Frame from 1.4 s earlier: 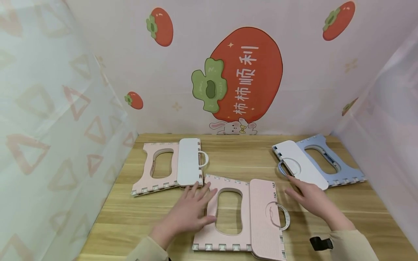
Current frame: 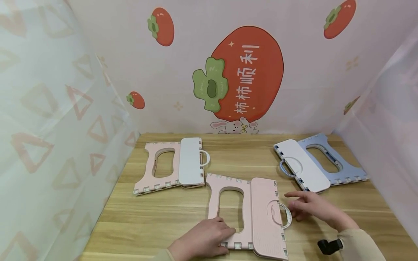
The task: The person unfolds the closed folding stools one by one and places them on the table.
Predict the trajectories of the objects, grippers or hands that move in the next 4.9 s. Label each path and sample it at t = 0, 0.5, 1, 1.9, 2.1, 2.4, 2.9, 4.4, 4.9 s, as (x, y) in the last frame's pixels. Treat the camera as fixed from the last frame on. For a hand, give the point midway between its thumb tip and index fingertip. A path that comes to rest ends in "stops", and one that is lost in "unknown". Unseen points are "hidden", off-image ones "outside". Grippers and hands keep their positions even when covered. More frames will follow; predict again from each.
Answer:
pink and white folding stool: (245, 215) (244, 213) (245, 212) (248, 202) (248, 199) (249, 196) (248, 191) (249, 181) (248, 179)
left hand: (228, 246) (227, 244) (227, 243) (231, 236) (231, 233) (230, 232) (229, 228) (228, 218) (231, 218)
right hand: (286, 199) (283, 209) (281, 211) (285, 193) (285, 188) (285, 184) (282, 177) (273, 165) (269, 162)

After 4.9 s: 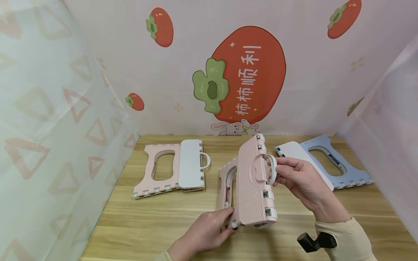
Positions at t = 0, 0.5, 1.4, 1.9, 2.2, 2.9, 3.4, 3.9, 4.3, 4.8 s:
left hand: (232, 223) (233, 223) (236, 223) (238, 223) stops
right hand: (271, 166) (267, 165) (258, 161) (254, 162) (252, 162) (254, 161) (261, 171) (259, 192) (254, 206) (250, 218)

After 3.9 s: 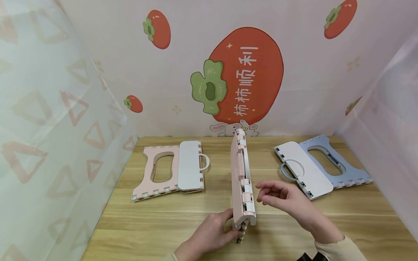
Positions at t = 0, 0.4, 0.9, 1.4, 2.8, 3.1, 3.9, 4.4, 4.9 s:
left hand: (239, 226) (240, 226) (239, 226) (240, 226) (237, 227) (235, 226) (233, 225) (232, 223) (230, 222)
right hand: (258, 193) (254, 207) (249, 219) (247, 221) (240, 218) (241, 219) (247, 218) (249, 218) (250, 217)

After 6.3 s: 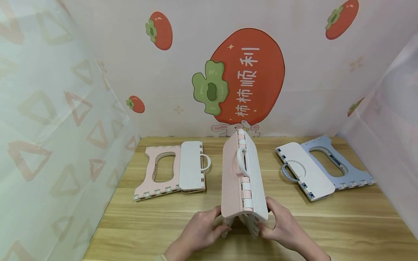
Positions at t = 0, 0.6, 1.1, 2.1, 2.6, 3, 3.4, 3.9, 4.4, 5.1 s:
left hand: (227, 220) (225, 220) (224, 219) (222, 219) (221, 218) (220, 218) stops
right hand: (255, 217) (257, 215) (258, 215) (259, 213) (260, 213) (261, 213) (262, 212) stops

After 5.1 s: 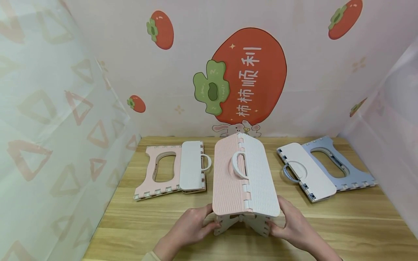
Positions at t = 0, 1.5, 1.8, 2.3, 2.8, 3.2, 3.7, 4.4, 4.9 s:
left hand: (217, 218) (216, 219) (216, 219) (215, 218) (215, 218) (215, 218) (209, 210) (202, 185) (221, 181)
right hand: (264, 212) (266, 212) (266, 211) (266, 211) (266, 210) (266, 210) (275, 203) (280, 186) (268, 180)

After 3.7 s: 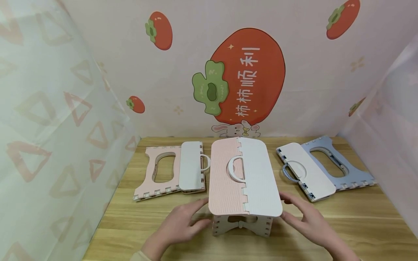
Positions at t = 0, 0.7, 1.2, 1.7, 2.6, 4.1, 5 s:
left hand: (208, 210) (201, 186) (220, 181) unknown
right hand: (274, 203) (279, 186) (267, 180) (261, 181) (256, 183) (254, 185) (252, 161)

